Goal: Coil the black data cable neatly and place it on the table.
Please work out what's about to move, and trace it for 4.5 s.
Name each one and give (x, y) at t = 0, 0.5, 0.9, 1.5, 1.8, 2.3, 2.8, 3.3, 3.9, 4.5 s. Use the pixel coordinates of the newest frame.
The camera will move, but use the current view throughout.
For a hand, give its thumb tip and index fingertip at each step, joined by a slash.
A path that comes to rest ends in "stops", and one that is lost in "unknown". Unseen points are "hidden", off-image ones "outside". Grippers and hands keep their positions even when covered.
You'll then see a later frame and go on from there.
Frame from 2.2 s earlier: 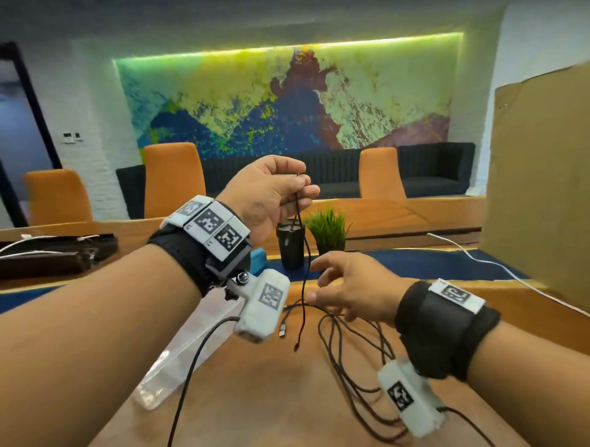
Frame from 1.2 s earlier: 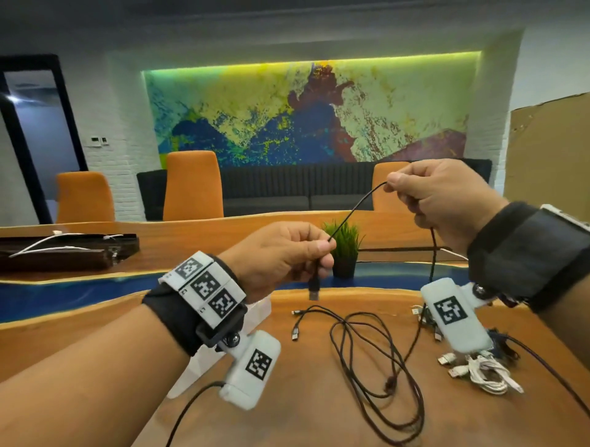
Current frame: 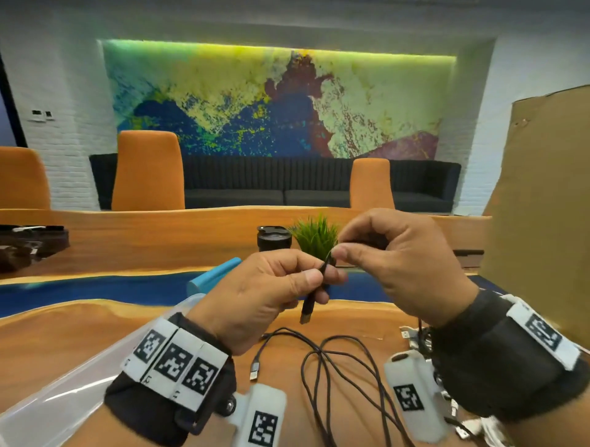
short black USB cable: (327, 261) (305, 261) (323, 262) (302, 239) (308, 234) (310, 239) (309, 246) (303, 243) (271, 237) (301, 252)
left hand: (314, 274)/(332, 276) (299, 267)/(310, 273) (304, 280)/(316, 285) (285, 242)/(299, 247) (288, 237)/(302, 243) (287, 235)/(305, 244) (289, 239)/(304, 247) (286, 233)/(301, 241) (248, 227)/(262, 229) (286, 241)/(300, 258)
right hand: (337, 248)/(339, 242) (307, 285)/(293, 288) (333, 249)/(319, 246) (334, 250)/(328, 246) (350, 228)/(337, 221) (302, 260)/(302, 267) (349, 239)/(342, 233) (320, 243)/(301, 244) (314, 275)/(306, 276) (311, 263)/(309, 267)

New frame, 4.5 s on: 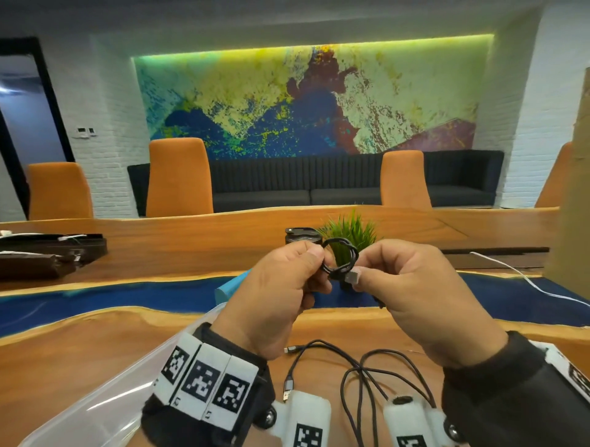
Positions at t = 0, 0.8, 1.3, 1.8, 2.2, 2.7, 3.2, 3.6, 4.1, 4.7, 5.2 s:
short black USB cable: (338, 258) (342, 278) (358, 284) (354, 289) (359, 283) (363, 301) (362, 276) (372, 291) (357, 299) (371, 296) (486, 266)
left hand: (320, 246)/(338, 266) (335, 250)/(325, 215) (348, 276)/(353, 258) (345, 276)/(350, 272) (351, 270)/(352, 264) (352, 272)/(365, 268) (347, 263)/(354, 269) (360, 269)/(351, 284) (346, 266)/(345, 289) (360, 269)/(362, 283) (404, 400)/(412, 392)
right hand: (350, 271)/(348, 275) (344, 273)/(329, 264) (368, 258)/(364, 264) (360, 264)/(352, 269) (370, 263)/(363, 275) (366, 275)/(359, 287) (369, 245)/(363, 255) (367, 249)/(364, 262) (358, 275)/(347, 269) (374, 271)/(363, 268) (497, 250)/(490, 249)

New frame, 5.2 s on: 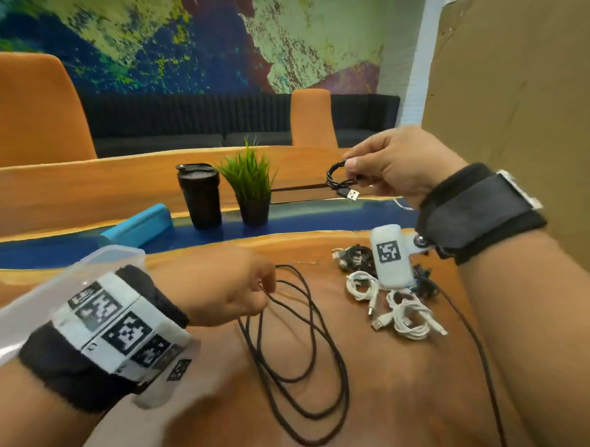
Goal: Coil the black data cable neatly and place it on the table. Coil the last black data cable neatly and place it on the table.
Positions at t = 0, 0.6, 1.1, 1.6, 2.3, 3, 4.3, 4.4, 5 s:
short black USB cable: (341, 179) (401, 281) hidden hidden hidden hidden hidden hidden hidden
long black braided cable: (295, 350) (294, 353) (284, 393) (279, 365) (287, 353) (273, 411) hidden hidden outside
left hand: (274, 292)/(283, 287) (247, 367)/(265, 369) (241, 392)/(268, 361) (158, 294)/(164, 298) (192, 240)/(189, 242) outside outside outside (118, 15)/(141, 85)
right hand: (348, 164)/(344, 164) (397, 268)/(387, 270) (297, 395)/(315, 379) (314, 321)/(308, 318) (321, 317)/(313, 292) outside (141, 67)/(162, 105) (147, 40)/(176, 90) (139, 15)/(139, 30)

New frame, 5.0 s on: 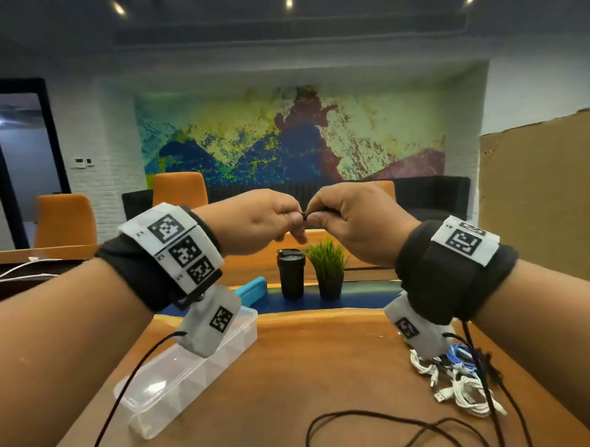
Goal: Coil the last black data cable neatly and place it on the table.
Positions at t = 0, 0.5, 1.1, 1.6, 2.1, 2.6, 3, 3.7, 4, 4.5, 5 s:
long black braided cable: (305, 218) (318, 249) (293, 220) (302, 220) (294, 216) (293, 240) (300, 215) (281, 227) (289, 208) (293, 232) (297, 204)
left hand: (301, 215)/(304, 237) (296, 240)/(284, 252) (286, 203)/(290, 208) (299, 218)/(298, 233) (293, 191)/(302, 202) (295, 245)/(282, 254) (279, 200)/(275, 220) (283, 208)/(283, 223) (289, 181)/(298, 193) (287, 229)/(287, 250) (309, 202)/(304, 216)
right hand: (310, 217)/(307, 219) (379, 151)/(363, 162) (315, 223)/(310, 235) (303, 228)/(306, 232) (296, 257)/(292, 267) (298, 246)/(296, 250) (337, 176)/(349, 200) (310, 216)/(309, 225) (297, 252)/(295, 258) (307, 226)/(302, 236) (285, 278)/(287, 284)

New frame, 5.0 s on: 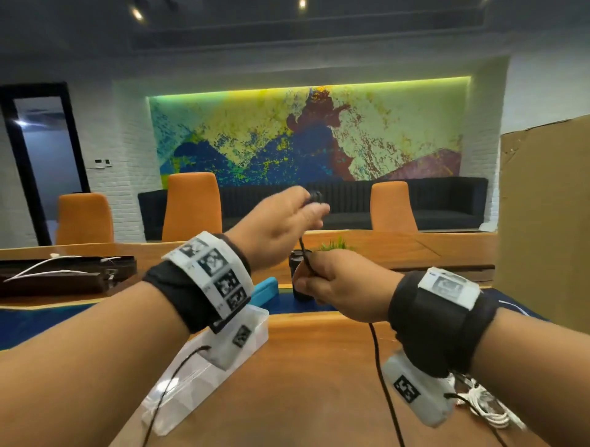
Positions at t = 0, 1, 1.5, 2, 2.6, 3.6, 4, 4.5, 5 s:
long black braided cable: (311, 205) (203, 60) (290, 208) (297, 207) (296, 212) (308, 205) (310, 238) (304, 244) (317, 251)
left hand: (324, 203)/(318, 217) (183, 24)/(188, 37) (289, 180)/(289, 197) (309, 209)/(307, 217) (294, 187)/(304, 197) (322, 204)/(317, 216) (306, 223)/(317, 241) (312, 234)/(314, 252) (312, 227)/(320, 241)
right hand: (297, 279)/(300, 286) (333, 294)/(335, 307) (314, 210)/(305, 208) (289, 284)/(285, 290) (343, 211)/(333, 225) (298, 273)/(295, 285) (342, 209)/(338, 219) (317, 245)/(315, 258) (329, 224)/(312, 229)

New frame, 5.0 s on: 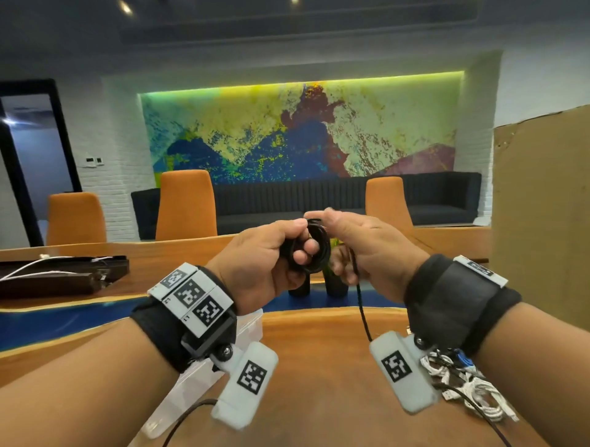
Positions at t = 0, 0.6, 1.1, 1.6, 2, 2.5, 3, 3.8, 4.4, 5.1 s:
long black braided cable: (308, 246) (314, 247) (309, 245) (308, 239) (316, 245) (316, 265) (270, 251) (281, 236) (292, 250) (299, 252)
left hand: (303, 221)/(311, 236) (310, 235)/(307, 229) (301, 222)/(301, 234) (298, 214)/(303, 223) (305, 224)/(319, 233) (307, 247)/(318, 256) (255, 239)/(269, 249) (259, 225)/(273, 234) (275, 235)/(291, 244) (284, 239)/(293, 258)
right hand: (319, 218)/(303, 224) (314, 231)/(302, 233) (315, 237)/(302, 239) (318, 217)/(300, 210) (323, 221)/(305, 219) (320, 245)/(304, 241) (343, 249)/(333, 251) (374, 263)/(369, 259) (311, 247)/(309, 239) (301, 276)/(293, 263)

